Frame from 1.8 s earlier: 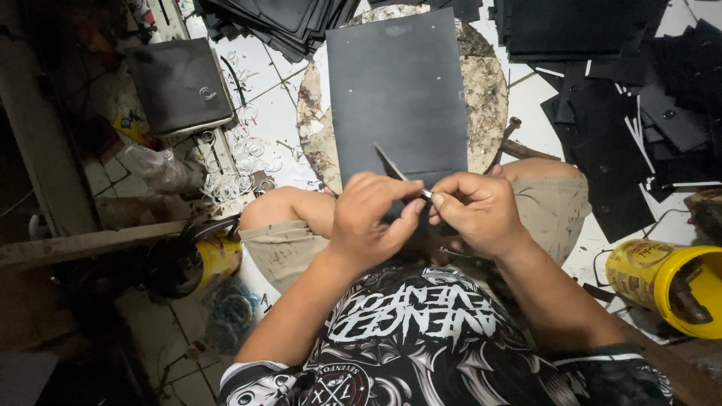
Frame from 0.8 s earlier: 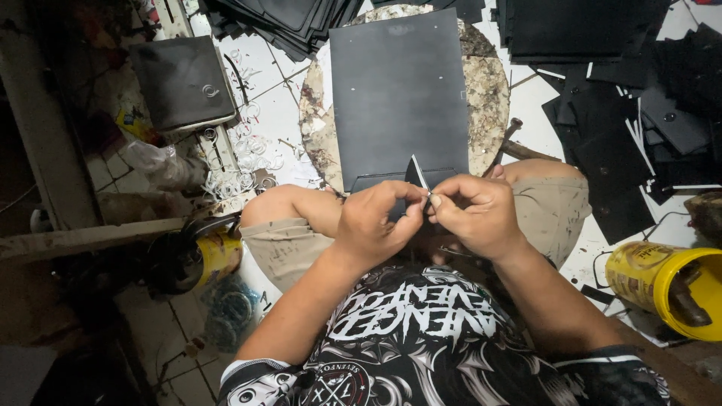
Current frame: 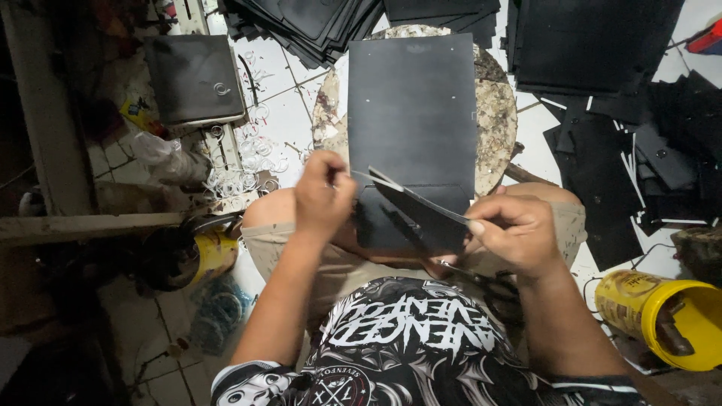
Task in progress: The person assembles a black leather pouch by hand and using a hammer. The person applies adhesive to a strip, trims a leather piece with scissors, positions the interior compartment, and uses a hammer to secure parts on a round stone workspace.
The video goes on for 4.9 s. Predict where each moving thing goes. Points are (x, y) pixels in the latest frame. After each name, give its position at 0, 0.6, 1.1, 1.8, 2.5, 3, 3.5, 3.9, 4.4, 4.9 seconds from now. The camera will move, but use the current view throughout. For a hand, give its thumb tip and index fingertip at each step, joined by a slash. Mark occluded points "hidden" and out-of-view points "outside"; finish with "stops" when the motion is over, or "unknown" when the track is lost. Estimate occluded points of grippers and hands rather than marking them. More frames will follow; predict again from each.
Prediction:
small black leather pocket piece with snap: (415, 212) (462, 216) (441, 197) (438, 182) (431, 179) (439, 176) (424, 164) (420, 147) stops
left hand: (336, 172)/(339, 167) (374, 197)/(357, 162) (391, 201)/(395, 203) (385, 188)/(397, 186) (399, 199)/(398, 177) (433, 207)/(422, 175) (378, 150)/(376, 151) (377, 139)/(373, 134) (380, 138)/(376, 135) (383, 140)/(378, 138)
right hand: (466, 227)/(462, 230) (535, 217)/(521, 220) (510, 174)/(507, 174) (507, 164)/(498, 150) (489, 165)/(505, 146) (485, 181)/(480, 179) (468, 151)/(471, 152) (458, 141)/(469, 134) stops

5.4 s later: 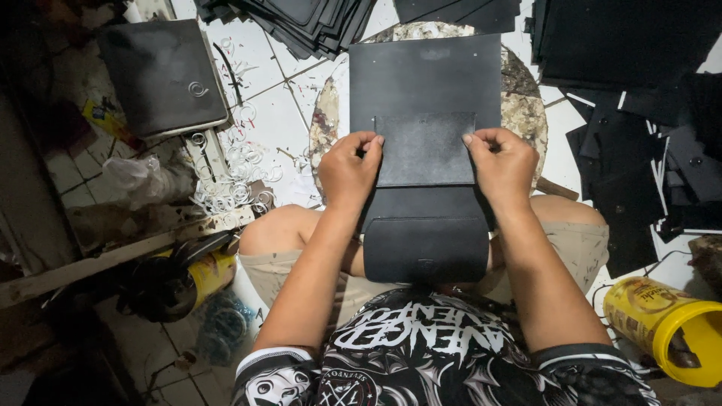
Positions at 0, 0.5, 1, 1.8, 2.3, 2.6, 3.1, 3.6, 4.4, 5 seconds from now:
left hand: (380, 141)/(375, 140) (381, 141)/(376, 141) (380, 143)/(375, 141) (378, 146)/(374, 144) (359, 150)/(369, 134) (371, 166)/(373, 136) (369, 167)/(370, 136) (376, 187)/(371, 138) stops
right hand: (468, 139)/(475, 137) (469, 141)/(476, 137) (466, 142)/(474, 129) (465, 144)/(470, 125) (478, 153)/(475, 134) (472, 160)/(466, 141) (466, 160)/(466, 136) (459, 181)/(465, 137) (458, 175)/(466, 136) (458, 173)/(465, 136)

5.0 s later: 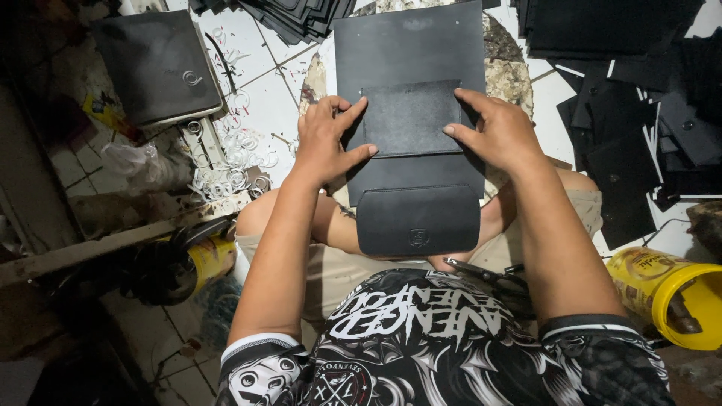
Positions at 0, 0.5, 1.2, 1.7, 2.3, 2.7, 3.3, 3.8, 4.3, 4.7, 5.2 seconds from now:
hammer with wooden handle: (558, 164) (558, 164) (558, 164) (558, 164) (558, 164) (558, 164) (542, 128) (470, 94) (450, 90) (436, 84) (418, 91)
left hand: (372, 153)/(364, 103) (373, 153)/(366, 103) (375, 152)/(387, 106) (435, 165)/(414, 105) (449, 181)/(427, 105) (448, 185)/(424, 107) (444, 182)/(416, 108) (448, 180)/(421, 106) (451, 179)/(425, 104) (452, 179)/(424, 106) (447, 179)/(418, 110)
right hand: (451, 129)/(457, 90) (452, 129)/(457, 90) (450, 126)/(455, 86) (448, 127)/(452, 87) (448, 124)/(454, 83) (546, 115)/(556, 107) (529, 136)/(545, 122) (461, 103)/(486, 85) (456, 99)/(470, 77) (447, 93)/(460, 61) (432, 103)/(435, 68)

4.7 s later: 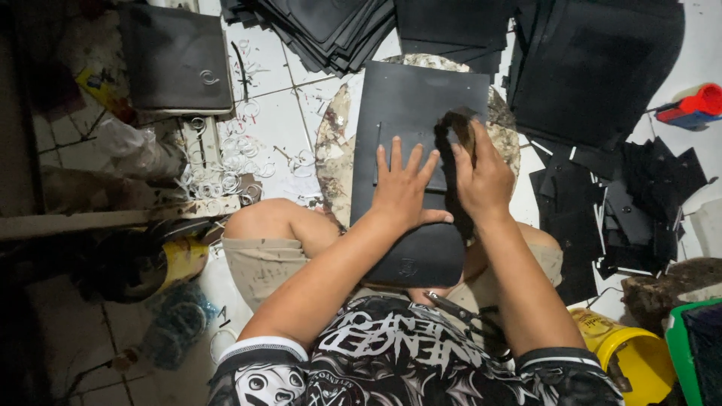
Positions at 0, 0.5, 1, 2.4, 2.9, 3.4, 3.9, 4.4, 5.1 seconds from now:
small black leather pocket piece with snap: (421, 157) (421, 157) (421, 157) (421, 157) (421, 157) (421, 157) (421, 157) (418, 179) (415, 186)
large black leather panel with flap: (419, 171) (419, 171) (419, 171) (419, 171) (419, 171) (419, 171) (403, 196) (408, 197) (404, 208)
hammer with wooden handle: (465, 138) (443, 140) (438, 132) (447, 134) (523, 155) (545, 182) (511, 211) (558, 223) (558, 223)
left hand: (450, 221)/(434, 154) (445, 220)/(428, 157) (427, 191)/(425, 159) (429, 193)/(425, 165) (434, 199)/(434, 166) (330, 211)/(317, 189) (336, 253)/(321, 236) (350, 260)/(335, 234) (342, 284)/(338, 274)
right hand: (457, 147)/(473, 124) (441, 153)/(450, 125) (438, 145)/(449, 121) (436, 149)/(443, 121) (496, 161)/(506, 146) (540, 173)/(533, 190) (503, 204)/(508, 197) (455, 140)/(466, 112) (429, 116)/(445, 97)

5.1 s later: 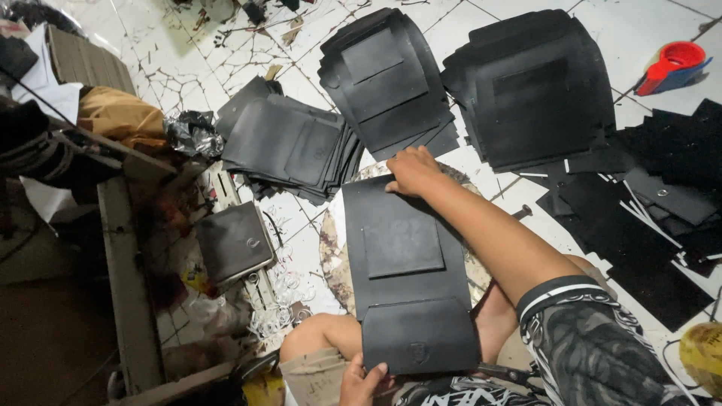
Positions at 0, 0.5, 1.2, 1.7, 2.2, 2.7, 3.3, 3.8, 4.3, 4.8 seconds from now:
small black leather pocket piece with snap: (404, 246) (417, 155) (530, 50) stops
large black leather panel with flap: (406, 268) (396, 164) (532, 73) stops
large black leather panel with flap: (284, 141) (284, 141) (284, 141) (284, 141) (284, 141) (264, 125) (248, 116) (384, 185) (391, 243) (427, 230)
left hand: (383, 360)/(380, 352) (271, 192)/(276, 189) (256, 309)/(248, 326) (292, 285)/(290, 286) (297, 176)/(293, 178) (290, 163)/(285, 172) (274, 139)/(272, 145) (343, 234)/(343, 217) (390, 327)/(390, 302) (386, 327)/(378, 311)
right hand: (385, 190)/(394, 171) (489, 123)/(495, 111) (494, 203)/(496, 202) (441, 218)/(453, 196) (436, 205)/(447, 178) (438, 197)/(449, 171) (436, 201)/(448, 176) (453, 172)/(461, 166) (439, 218)/(446, 192) (443, 220)/(459, 186)

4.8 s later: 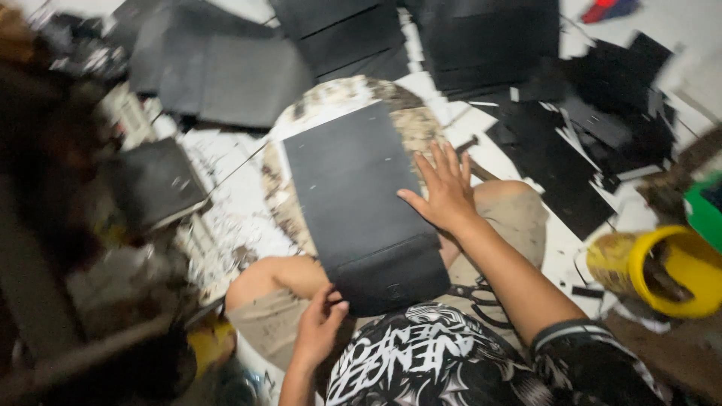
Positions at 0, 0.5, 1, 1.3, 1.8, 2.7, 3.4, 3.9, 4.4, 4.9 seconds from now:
small black leather pocket piece with snap: hidden (557, 167) (559, 179) (532, 163) (441, 243) (415, 271) (412, 273) (418, 287) (415, 266) (418, 271)
left hand: (344, 304)/(335, 286) (289, 285)/(269, 274) (291, 289)/(272, 279) (306, 261)/(292, 243) (435, 218)/(433, 214) (370, 259)/(379, 252) (341, 272)/(352, 255) (416, 263)/(412, 256) (404, 251)/(402, 244) (408, 251)/(408, 255)
right hand: (400, 192)/(416, 154) (555, 177)/(590, 179) (585, 187)/(588, 193) (578, 166)/(585, 161) (451, 224)/(449, 212) (449, 230)/(454, 237) (443, 231)/(449, 237) (426, 250)/(428, 256) (421, 232)/(415, 231) (424, 243)/(420, 242)

